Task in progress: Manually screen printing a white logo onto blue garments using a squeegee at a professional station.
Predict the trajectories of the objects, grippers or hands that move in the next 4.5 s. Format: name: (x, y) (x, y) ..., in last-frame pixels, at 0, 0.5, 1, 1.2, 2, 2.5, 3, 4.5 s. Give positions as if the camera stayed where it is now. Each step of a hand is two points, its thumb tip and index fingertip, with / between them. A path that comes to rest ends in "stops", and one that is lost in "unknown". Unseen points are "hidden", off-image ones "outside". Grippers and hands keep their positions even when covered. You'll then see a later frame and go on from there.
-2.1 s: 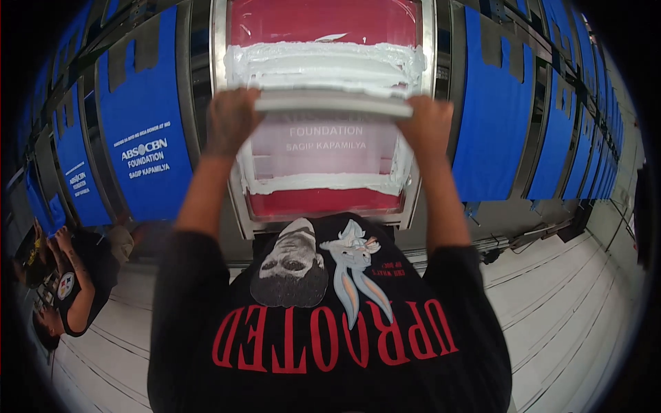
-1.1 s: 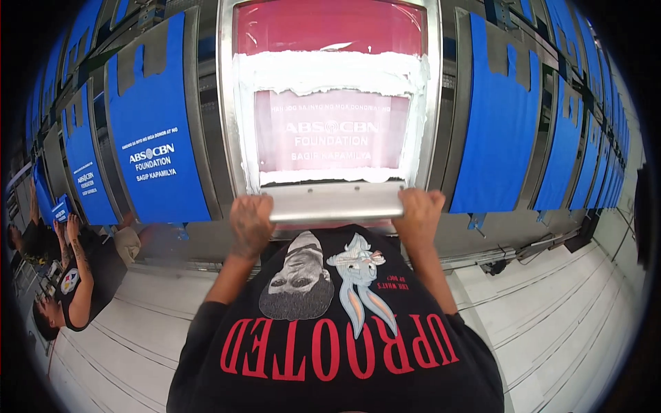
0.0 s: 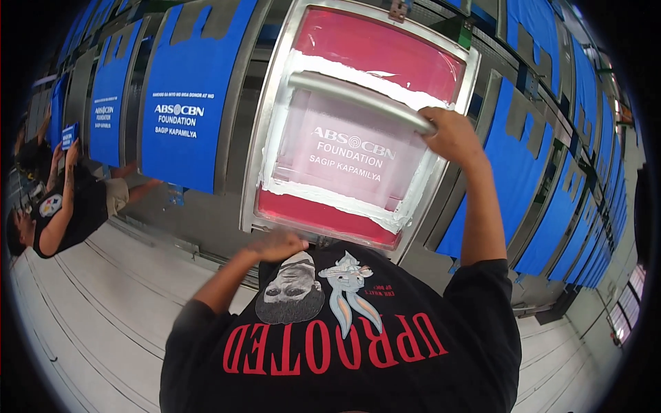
metal squeegee: (359, 103) (360, 61) (321, 202) (337, 174) (430, 166) (450, 181) (440, 167) (343, 215)
aluminum-framed red printing screen: (353, 126) (335, 146) (345, 144) (351, 145) (358, 141) (368, 137) stops
left hand: (308, 240)/(299, 244) (323, 258)/(312, 264) (327, 248)/(321, 254) (327, 246)/(317, 250) (239, 192)/(242, 203) (259, 174)/(261, 177) (265, 193)/(263, 193) (299, 201)/(300, 198)
right hand: (427, 128)/(427, 109) (404, 89)/(411, 72) (365, 224)/(360, 211) (369, 208)/(376, 197) (439, 180)/(429, 180) (452, 195)/(446, 190) (440, 181)/(438, 178) (397, 234)/(400, 225)

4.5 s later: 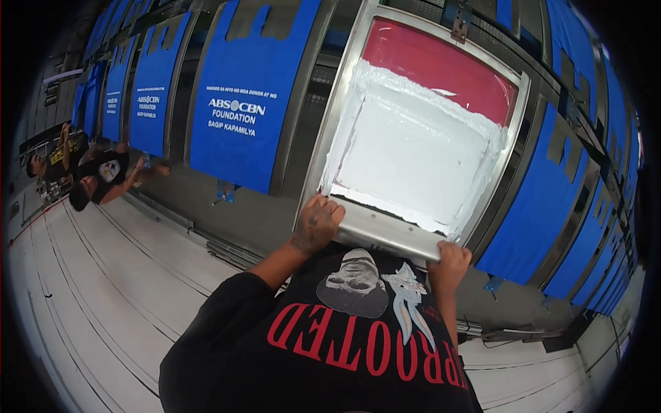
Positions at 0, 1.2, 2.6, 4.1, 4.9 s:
metal squeegee: (384, 231) (389, 220) (420, 78) (476, 192) (487, 184)
aluminum-framed red printing screen: (411, 139) (411, 139) (405, 140) (414, 154) (422, 152)
left hand: (335, 215)/(337, 212) (332, 191)/(336, 187) (370, 264)/(362, 266) (301, 188)/(296, 190) (324, 192)/(317, 185)
right hand: (437, 250)/(442, 241) (443, 234)/(446, 227) (456, 109)/(462, 95) (483, 205)/(473, 204) (490, 197)/(484, 195)

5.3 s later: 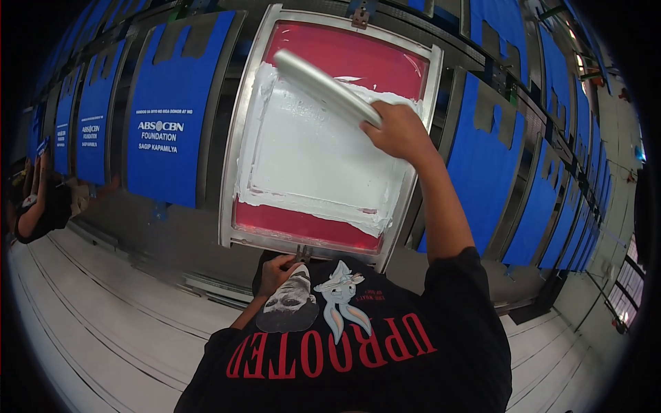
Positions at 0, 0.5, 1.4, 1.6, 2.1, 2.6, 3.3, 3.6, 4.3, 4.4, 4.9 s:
metal squeegee: (333, 93) (299, 200) (338, 126) (325, 181) (331, 139) (342, 113) (334, 78) (334, 75) (308, 193) (324, 165) (393, 163)
aluminum-framed red printing screen: (330, 136) (330, 142) (334, 129) (334, 129) (334, 129) (334, 129) (334, 129) (319, 139) (330, 150) (329, 149) (336, 145)
left hand: (299, 265)/(296, 259) (302, 267)/(294, 261) (276, 123)/(274, 111) (254, 168)/(255, 159) (265, 136)/(263, 125) (285, 110)/(280, 93) (301, 249)/(291, 262) (308, 263)/(301, 273) (312, 256)/(302, 264) (309, 258)/(297, 266) (212, 209)/(211, 222)
right hand: (368, 128)/(372, 115) (357, 214)/(345, 195) (392, 155)/(401, 145) (391, 200)/(394, 189) (393, 162)/(400, 157) (392, 137)/(404, 130) (376, 98)/(385, 78) (373, 92)/(378, 78) (349, 214)/(352, 203) (358, 199)/(366, 189) (404, 172)/(394, 179)

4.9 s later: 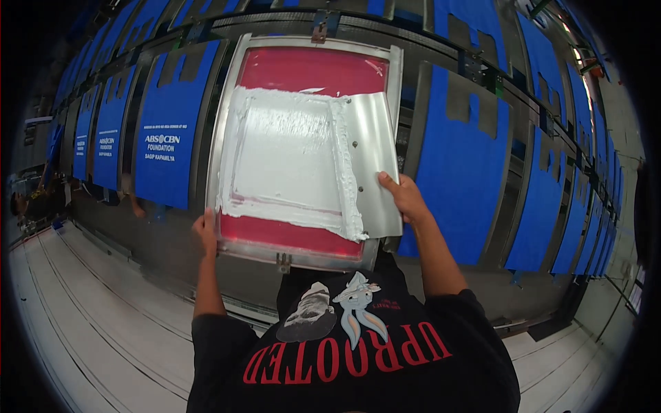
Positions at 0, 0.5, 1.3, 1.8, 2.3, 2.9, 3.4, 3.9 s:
metal squeegee: (372, 165) (424, 192) (388, 143) (341, 190) (343, 221) (373, 140) (366, 173) (355, 216)
aluminum-framed red printing screen: (305, 150) (341, 162) (366, 159) stops
left hand: (210, 209)/(211, 222) (255, 196)/(254, 196) (322, 265)/(319, 259) (338, 266)/(336, 267) (315, 222)/(302, 213) (317, 137)/(316, 131) (312, 160)/(311, 158) (300, 198)/(303, 197)
right hand: (381, 173)/(376, 182) (427, 202)/(422, 202) (406, 167)/(413, 155) (392, 208)/(383, 193) (389, 243)/(387, 226) (425, 167)/(428, 161) (419, 194)/(423, 187) (409, 226)/(411, 220)

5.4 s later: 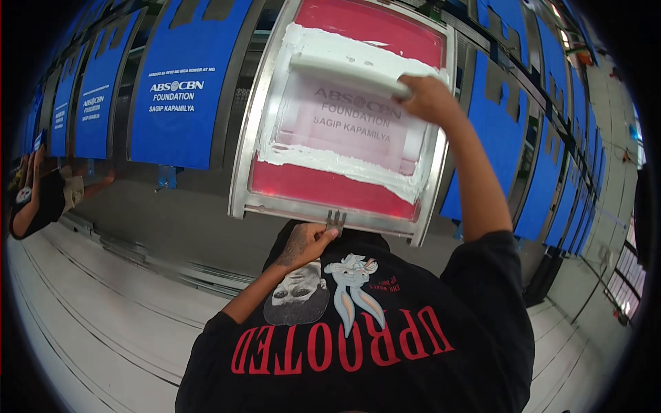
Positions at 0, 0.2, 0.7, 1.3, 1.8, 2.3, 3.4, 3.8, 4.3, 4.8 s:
metal squeegee: (351, 78) (327, 166) (417, 117) (477, 152) (517, 176) (516, 174) (511, 167) (513, 168) (511, 168) (501, 134)
aluminum-framed red printing screen: (351, 103) (352, 102) (356, 107) (409, 129) (468, 157) (475, 157) (471, 151) stops
left hand: (336, 231)/(325, 239) (336, 225)/(328, 233) (299, 197)/(283, 195) (303, 188)/(296, 198) (405, 195)/(388, 201) (407, 210)/(397, 219) (409, 213)/(398, 219) (407, 212)/(390, 214) (419, 218)/(403, 218) (450, 254)/(444, 253)
right hand: (401, 103)/(400, 87) (385, 183)/(380, 170) (424, 139)/(426, 142) (483, 168)/(472, 167) (520, 189)/(511, 189) (519, 186)/(510, 184) (516, 179)/(505, 175) (517, 179)/(506, 176) (515, 180)/(505, 177) (512, 159)/(513, 150)

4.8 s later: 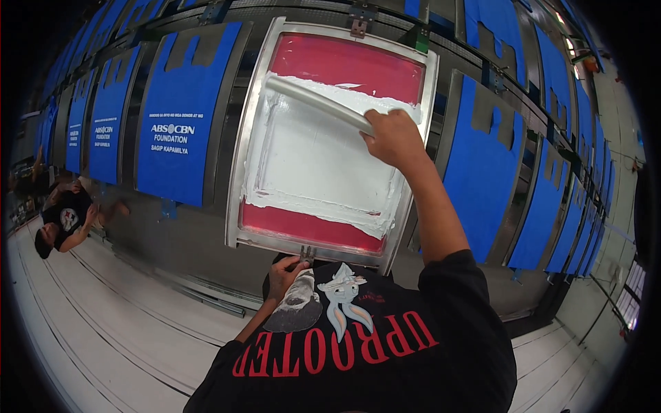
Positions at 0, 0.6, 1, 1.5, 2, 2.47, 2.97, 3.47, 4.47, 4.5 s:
metal squeegee: (325, 105) (302, 206) (317, 218) (338, 124) (338, 126) (321, 185) (348, 90) (334, 92) (307, 190) (312, 177)
left hand: (305, 264)/(302, 262) (292, 254)/(274, 240) (257, 212)/(260, 201) (283, 121)/(278, 113) (283, 122)/(281, 114) (260, 175)/(264, 168) (292, 91)/(281, 71) (302, 258)/(291, 270) (314, 261)/(307, 266) (314, 260)/(306, 266)
right hand: (368, 137)/(372, 124) (358, 223)/(346, 204) (376, 237)/(376, 223) (397, 152)/(404, 144) (397, 151)/(405, 144) (384, 205)/(385, 197) (404, 118)/(415, 108) (390, 111)/(387, 96) (348, 219)/(348, 204) (352, 209)/(355, 195)

